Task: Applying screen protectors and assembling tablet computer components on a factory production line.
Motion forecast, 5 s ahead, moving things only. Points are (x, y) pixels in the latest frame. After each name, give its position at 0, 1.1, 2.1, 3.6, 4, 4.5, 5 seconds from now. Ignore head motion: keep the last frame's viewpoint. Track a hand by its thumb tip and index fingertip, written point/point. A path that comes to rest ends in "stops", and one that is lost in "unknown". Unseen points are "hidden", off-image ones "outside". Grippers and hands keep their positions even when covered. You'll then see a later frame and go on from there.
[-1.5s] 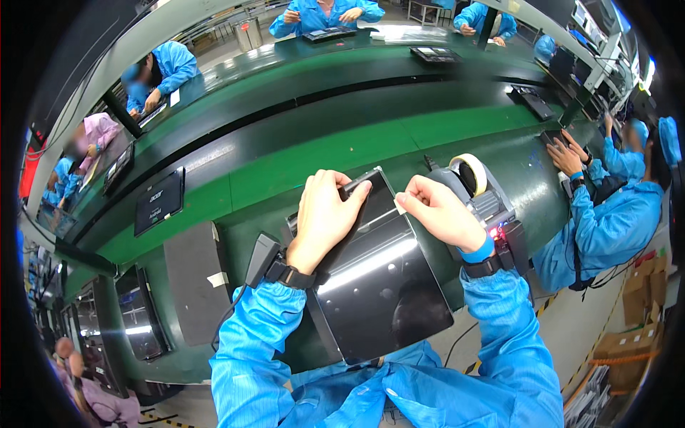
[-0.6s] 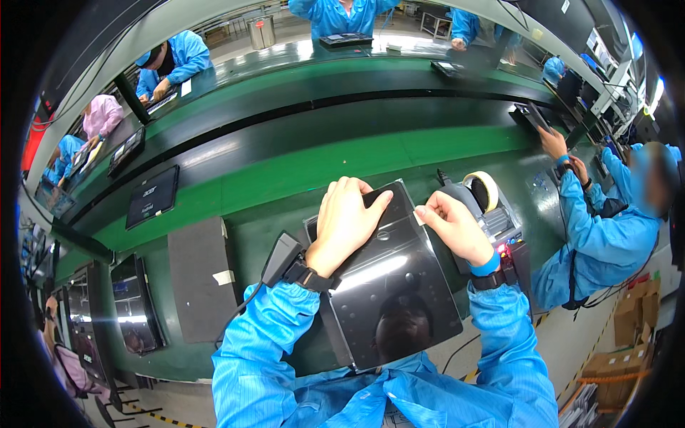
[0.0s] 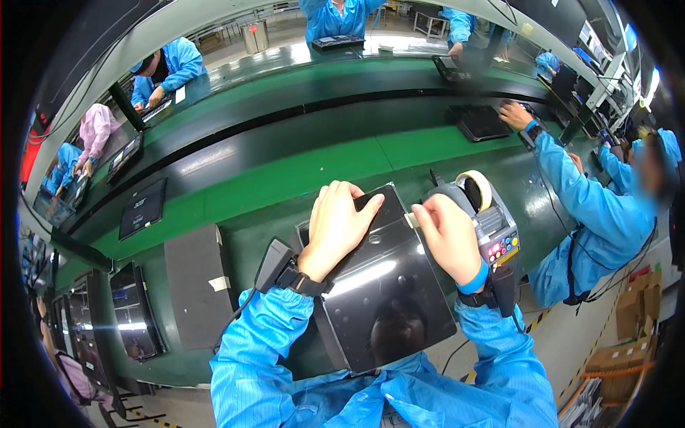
black tablet with protective film: (382, 281) (387, 268) (383, 295) (397, 321) (373, 352) (359, 375) (360, 353)
small piece of masking tape: (411, 220) hidden (450, 332) hidden hidden hidden hidden
small piece of masking tape: hidden hidden hidden (509, 263) (416, 307) (368, 283) hidden
left hand: (379, 200)/(356, 196) (292, 244)/(291, 224) (298, 277)/(285, 264) (322, 292)/(301, 282) (330, 302)/(306, 291) (333, 296)/(313, 284) (335, 284)/(318, 274)
right hand: (418, 206)/(430, 216) (470, 214)/(451, 209) (509, 269)/(493, 268) (515, 267)/(511, 265) (432, 312)/(445, 300) (382, 283)/(387, 264) (371, 282)/(371, 267)

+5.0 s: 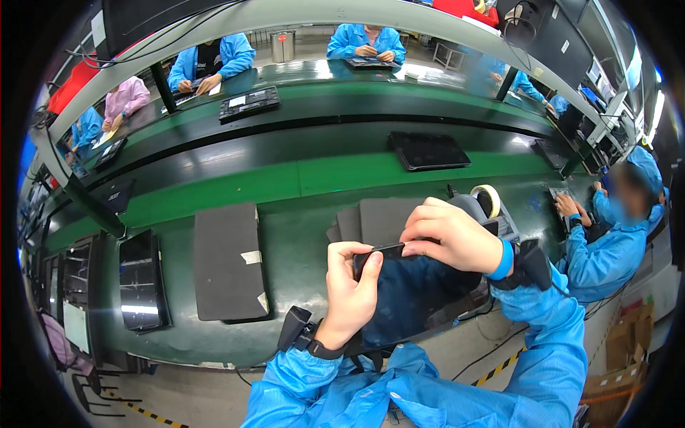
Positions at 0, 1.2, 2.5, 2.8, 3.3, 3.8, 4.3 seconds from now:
black tablet with protective film: (420, 289) (268, 168) (238, 174) stops
stack of gray foam pads: (375, 225) (375, 225) (383, 271) (395, 272) (354, 247) (209, 259) (206, 256)
stack of gray foam pads with tape scraps: (230, 262) (230, 262) (230, 262) (230, 262) (230, 262) (230, 262) (257, 293)
small piece of masking tape: hidden (292, 184) (277, 183) hidden hidden hidden hidden
left hand: (378, 255)/(365, 246) (231, 139)/(233, 146) (366, 297)/(329, 272) (376, 341)/(303, 268) (339, 274)/(287, 241) (163, 267)/(178, 251) (164, 273)/(182, 262)
right hand: (409, 255)/(410, 242) (459, 284)/(451, 285) (422, 274)/(407, 261) (440, 312)/(422, 264) (391, 252)/(375, 241) (235, 263)/(257, 247) (264, 240)/(271, 238)

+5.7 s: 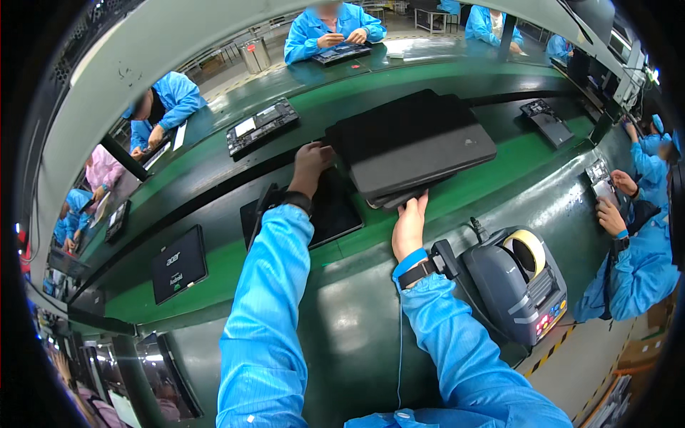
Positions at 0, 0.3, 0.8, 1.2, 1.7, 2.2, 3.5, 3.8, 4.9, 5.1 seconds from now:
stack of gray foam pads: (412, 139) (404, 137) (385, 124) (358, 130) stops
stack of gray foam pads with tape scraps: (401, 196) (403, 190) (375, 178) stops
black tablet with protective film: (316, 214) (316, 214) (316, 214) (316, 214) (241, 256) (351, 336) (361, 378) (370, 382) (360, 388) (354, 382)
left hand: (323, 145)/(327, 139) (376, 203)/(370, 176) (363, 183)/(362, 148) (207, 242)/(206, 249) (207, 266)/(223, 278) (386, 399)/(394, 399) (319, 292)/(317, 287) (321, 291)/(318, 288) (311, 307)/(307, 303) (312, 305)/(306, 301)
right hand: (409, 194)/(422, 178) (408, 196)/(421, 184) (394, 194)/(395, 186) (326, 230)/(333, 214) (312, 233)/(314, 216) (357, 256)/(353, 258) (397, 298)/(388, 296) (417, 343)/(408, 338) (398, 301)/(404, 303) (394, 289)/(399, 294)

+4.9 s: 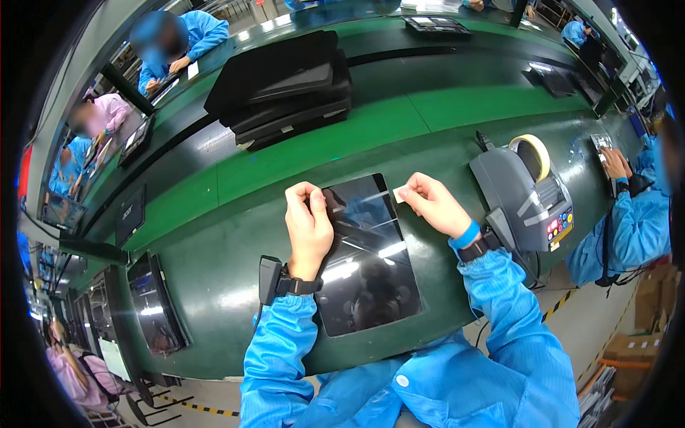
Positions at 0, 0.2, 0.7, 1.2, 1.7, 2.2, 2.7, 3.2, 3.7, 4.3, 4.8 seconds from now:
small piece of masking tape: (400, 194) (398, 187) (396, 173) (389, 175) (410, 169) (440, 178) (431, 181) (422, 181) (418, 181) (395, 201) hidden
left hand: (315, 192)/(311, 190) (316, 193)/(310, 190) (300, 223)/(295, 240) (302, 228)/(301, 249) (300, 243)/(305, 254) (297, 243)/(301, 269) (288, 243)/(283, 265) (335, 181)/(326, 185) (351, 177)/(322, 192) (354, 176)/(327, 189) (358, 174)/(330, 187)
right hand: (402, 194)/(408, 200) (398, 186)/(403, 194) (392, 188)/(399, 180) (377, 193)/(393, 182) (393, 187)/(408, 174) (412, 198)/(434, 178) (404, 201)/(428, 181) (402, 199)/(420, 183) (412, 191)/(419, 185) (402, 197)/(414, 197) (392, 192)/(406, 202)

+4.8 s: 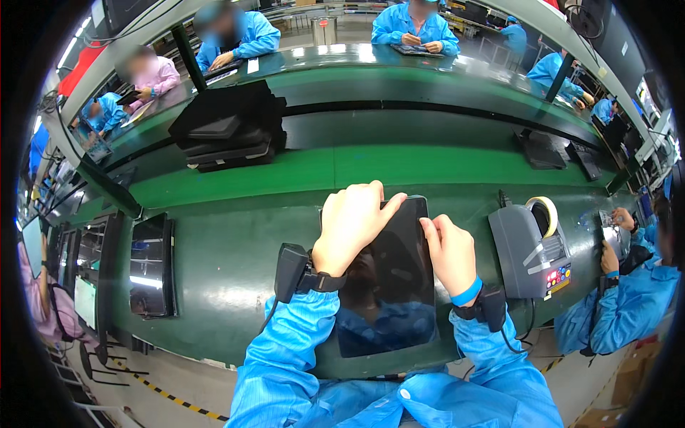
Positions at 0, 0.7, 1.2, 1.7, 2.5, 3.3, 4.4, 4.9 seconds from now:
black tablet with protective film: (385, 278) (387, 276) (391, 223) (375, 244) (361, 260) (360, 271) (335, 180) hidden
small piece of masking tape: hidden hidden hidden (441, 260) hidden hidden (405, 206) hidden
small piece of masking tape: hidden hidden hidden hidden (481, 295) (358, 230) hidden hidden
left hand: (401, 198)/(372, 204) (395, 190)/(375, 190) (323, 221)/(319, 203) (289, 232)/(285, 226) (314, 263)/(301, 254) (322, 253)/(313, 247) (249, 159)/(249, 151) (304, 117)/(304, 110)
right hand: (425, 221)/(435, 233) (426, 220)/(406, 229) (460, 216)/(438, 205) (514, 304)/(505, 303) (518, 289)/(522, 290) (372, 225)/(380, 210) (469, 231)/(467, 231) (426, 225)/(427, 228)

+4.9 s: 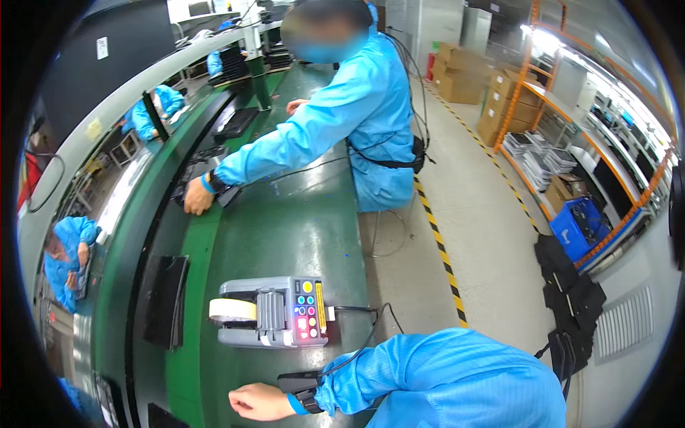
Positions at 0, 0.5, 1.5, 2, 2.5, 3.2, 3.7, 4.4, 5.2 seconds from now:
black tablet with protective film: (166, 300) (166, 300) (166, 300) (166, 300) (160, 347) (197, 415) (260, 405) outside outside
left hand: outside outside outside outside (147, 378)/(156, 380) outside outside outside outside
right hand: (238, 409)/(242, 407) (237, 413)/(239, 411) outside/(268, 426) outside outside (219, 383)/(218, 395) (233, 395)/(234, 385) (268, 402)/(260, 395) (340, 284)/(338, 289)

